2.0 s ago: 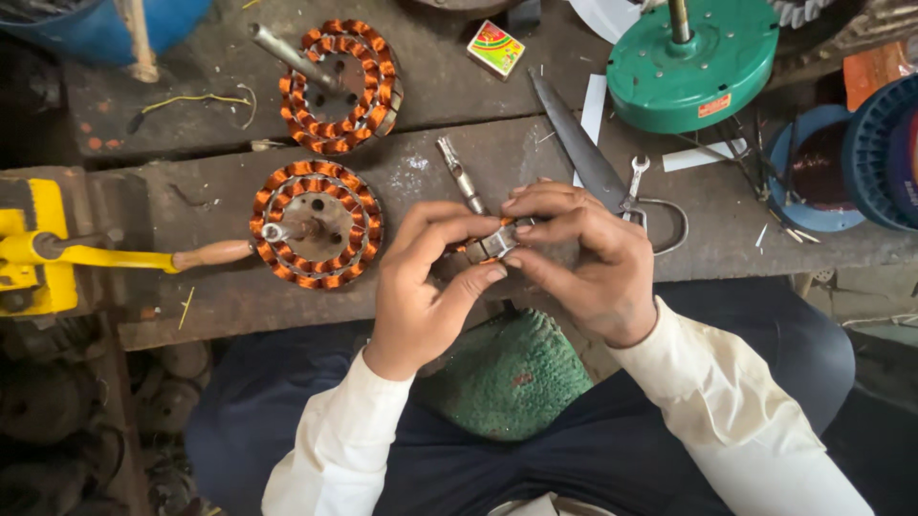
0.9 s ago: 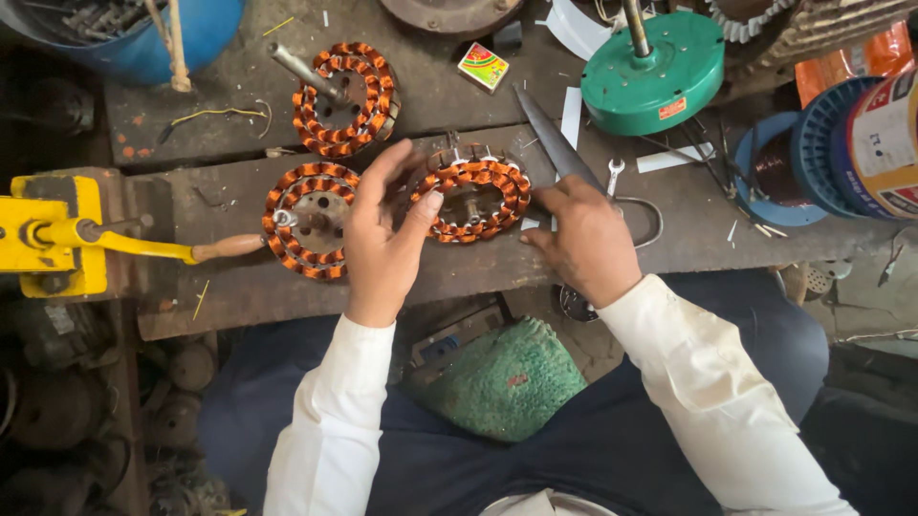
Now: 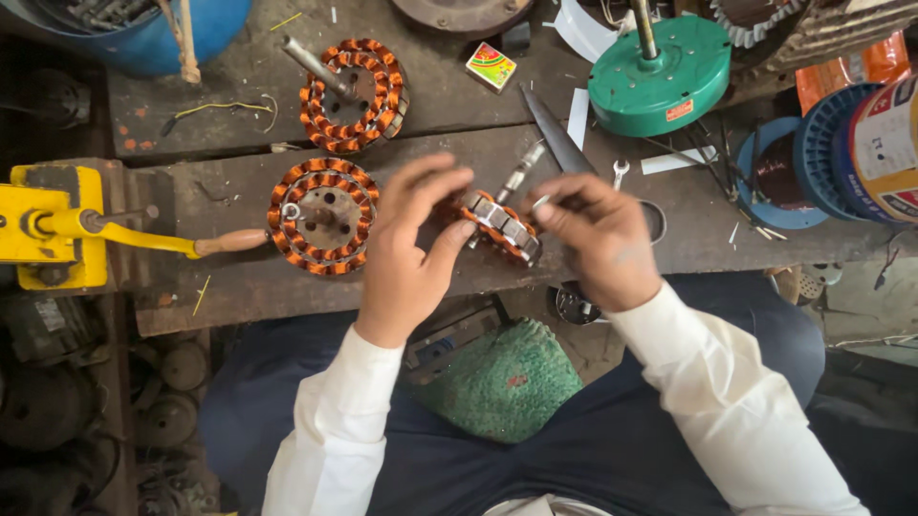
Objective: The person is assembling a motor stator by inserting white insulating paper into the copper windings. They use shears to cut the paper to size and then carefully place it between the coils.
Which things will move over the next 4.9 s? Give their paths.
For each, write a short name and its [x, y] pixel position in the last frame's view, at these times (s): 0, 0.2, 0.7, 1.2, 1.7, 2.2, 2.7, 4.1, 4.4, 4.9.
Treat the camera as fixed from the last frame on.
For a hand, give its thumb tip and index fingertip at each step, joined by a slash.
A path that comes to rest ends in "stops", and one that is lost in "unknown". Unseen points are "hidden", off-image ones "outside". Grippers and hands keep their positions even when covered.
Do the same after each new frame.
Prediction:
copper-wound stator with shaft: [498, 226] [482, 214] [490, 218] [482, 205] [483, 207] [485, 208] [488, 214] stops
small white insulating paper piece: [541, 204] [520, 224] hidden hidden hidden hidden [507, 231] [521, 238] [506, 232] [505, 230]
left hand: [467, 224]/[456, 177] [473, 237]/[448, 191] [463, 236]/[464, 188] [487, 216]/[446, 180] [493, 224]/[475, 213] [489, 226]/[470, 211] [490, 236]/[486, 184] [492, 231]/[493, 183] stops
right hand: [549, 210]/[546, 192] [524, 234]/[522, 217] [539, 242]/[526, 221] [531, 234]/[518, 203] [530, 235]/[515, 215] [545, 225]/[536, 211] [520, 236]/[520, 232] [529, 240]/[523, 223] [522, 243]/[517, 232] [523, 241]/[514, 232]

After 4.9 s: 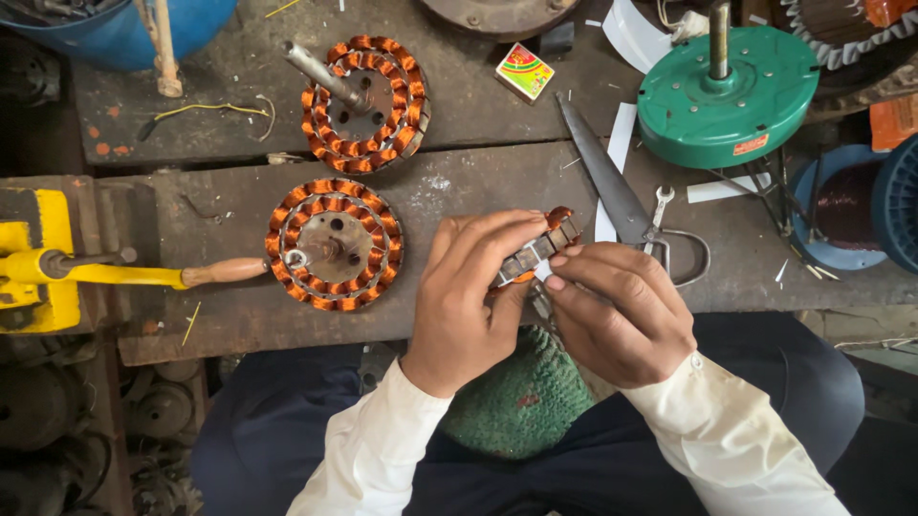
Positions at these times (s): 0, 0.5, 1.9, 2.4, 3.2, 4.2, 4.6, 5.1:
copper-wound stator with shaft: [532, 251] [531, 253] [533, 250] [537, 250] [514, 242] [513, 246] [515, 236] [529, 216]
small white insulating paper piece: [544, 269] [545, 268] [546, 261] [550, 260] [538, 250] [533, 254] [535, 243] [556, 220]
left hand: [523, 272]/[539, 222] [527, 274]/[539, 223] [527, 271]/[544, 215] [533, 270]/[549, 214] [542, 268]/[512, 193] [540, 268]/[521, 215] [539, 269]/[529, 204] [542, 243]/[548, 180]
right hand: [561, 279]/[558, 279] [558, 276]/[561, 270] [564, 284]/[550, 264] [570, 287]/[553, 269] [543, 262]/[562, 217] [540, 258]/[557, 234] [540, 254]/[554, 237] [562, 238]/[566, 222]

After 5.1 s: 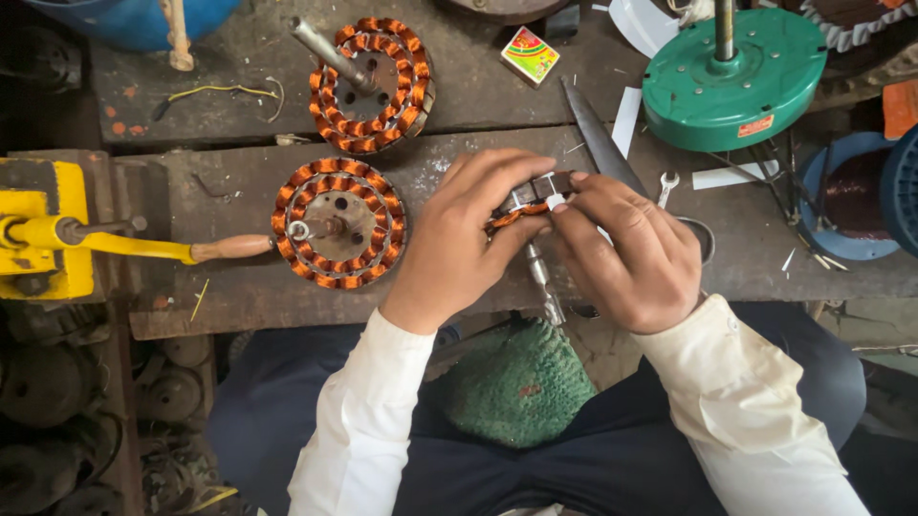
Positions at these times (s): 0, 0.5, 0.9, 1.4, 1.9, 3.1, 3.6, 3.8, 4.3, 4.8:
small white insulating paper piece: [555, 202] [553, 199] [559, 201] [547, 196] [534, 216] [523, 209] [514, 194] [511, 180] [526, 173] [539, 168]
left hand: [541, 226]/[547, 161] [541, 218]/[548, 160] [541, 219]/[553, 161] [548, 224]/[536, 163] [548, 249]/[522, 179] [521, 228]/[515, 170] [508, 206]/[498, 165] [501, 192]/[496, 172] [516, 169]/[521, 145] [515, 169]/[525, 140]
right hand: [561, 221]/[564, 203] [563, 216]/[566, 195] [566, 218]/[567, 198] [562, 207]/[569, 171] [532, 228]/[550, 185] [543, 220]/[559, 162] [537, 217]/[561, 168] [528, 212]/[560, 164] [536, 196]/[570, 152] [537, 194]/[571, 152]

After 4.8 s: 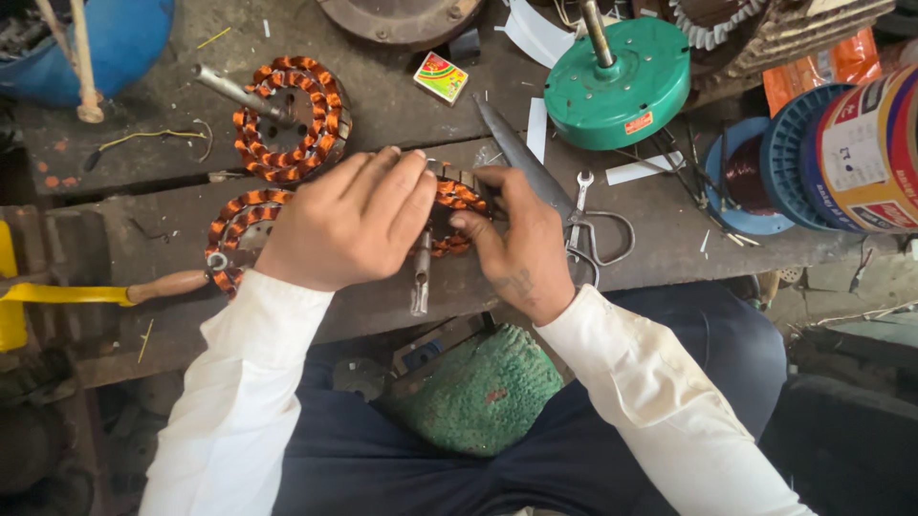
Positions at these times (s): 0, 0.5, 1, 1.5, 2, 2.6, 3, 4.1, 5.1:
copper-wound stator with shaft: [438, 205] [444, 220] [437, 229] stops
large metal shears: [546, 182] [552, 196] [578, 193] [604, 253] [598, 247] [603, 244] [603, 244] [611, 238] [597, 247]
small white insulating paper piece: [443, 192] [457, 186] [453, 219] [456, 210] [458, 219] [461, 220] [460, 224] hidden hidden
left hand: [419, 195]/[421, 169] [457, 223]/[450, 165] [450, 248]/[454, 193] [460, 246]/[460, 185] [458, 248]/[458, 193] [463, 249]/[462, 193] [461, 253]/[464, 198] [462, 252]/[465, 204] [463, 249]/[469, 204]
right hand: [456, 215]/[483, 175] [561, 248]/[568, 220] [595, 270]/[616, 206] [623, 303]/[626, 238] [643, 286]/[615, 231] [650, 287]/[621, 228] [647, 280]/[620, 227] [664, 261]/[636, 217] [643, 279]/[614, 226]

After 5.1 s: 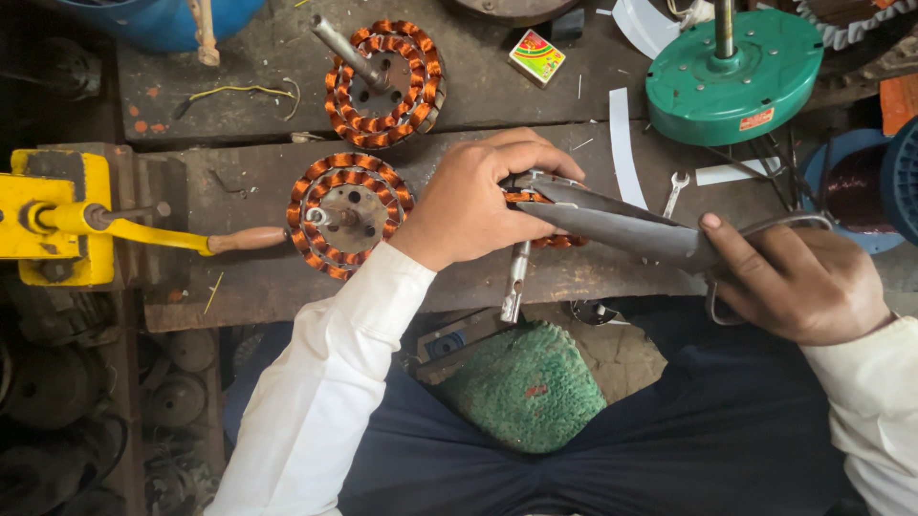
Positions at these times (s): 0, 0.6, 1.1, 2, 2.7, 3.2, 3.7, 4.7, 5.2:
copper-wound stator with shaft: [532, 206] [535, 209] [535, 196] [520, 203] [535, 210] [536, 223] [539, 239] [534, 234] [524, 239]
large metal shears: [670, 242] [689, 162] [698, 191] [650, 236] [654, 175] [640, 178] [643, 179] [653, 168] [590, 168]
small white insulating paper piece: hidden [555, 207] [552, 178] hidden hidden hidden hidden hidden hidden
left hand: [558, 227]/[573, 180] [556, 233]/[558, 179] [545, 218]/[549, 153] [520, 217]/[552, 159] [545, 219]/[543, 181] [543, 232]/[544, 198] [548, 255]/[553, 215] [553, 268]/[542, 209] [544, 260]/[532, 208]
right hand: [727, 278]/[711, 219] [726, 236]/[743, 164] [701, 254]/[730, 180] [704, 277]/[687, 209] [689, 239]/[692, 167] [682, 242]/[679, 167] [685, 243]/[682, 168] [663, 231]/[691, 158] [600, 227]/[620, 184]

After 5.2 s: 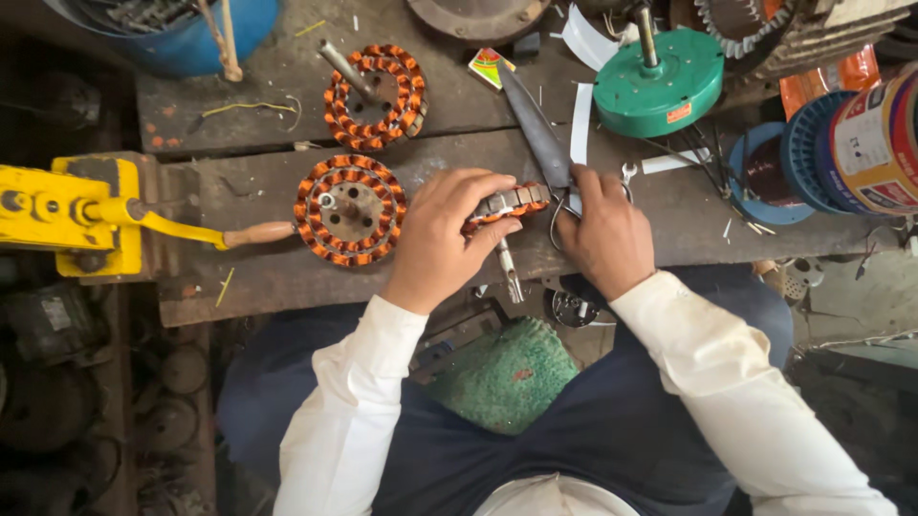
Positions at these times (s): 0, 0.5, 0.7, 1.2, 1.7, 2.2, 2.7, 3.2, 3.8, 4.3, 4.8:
copper-wound stator with shaft: [499, 206] [493, 202] [485, 192] [515, 201] [505, 206] [510, 200] [513, 205] [518, 205] [517, 195] [510, 194] [517, 188]
left hand: [517, 225]/[504, 179] [500, 227]/[489, 181] [509, 226]/[467, 155] [502, 238]/[485, 164] [520, 226]/[518, 170] [518, 220]/[523, 165] [519, 217]/[530, 174] [521, 216]/[518, 178] [511, 202]/[501, 191] [511, 189]/[495, 177] [506, 180]/[482, 150]
right hand: [565, 211]/[578, 173] [559, 206]/[557, 173] [559, 194]/[560, 166] [539, 223]/[541, 169] [535, 219]/[544, 191] [532, 209]/[541, 194] [541, 215]/[540, 201] [544, 214]/[543, 203] [532, 208]/[533, 194] [573, 179]/[577, 153] [596, 182]/[608, 164]

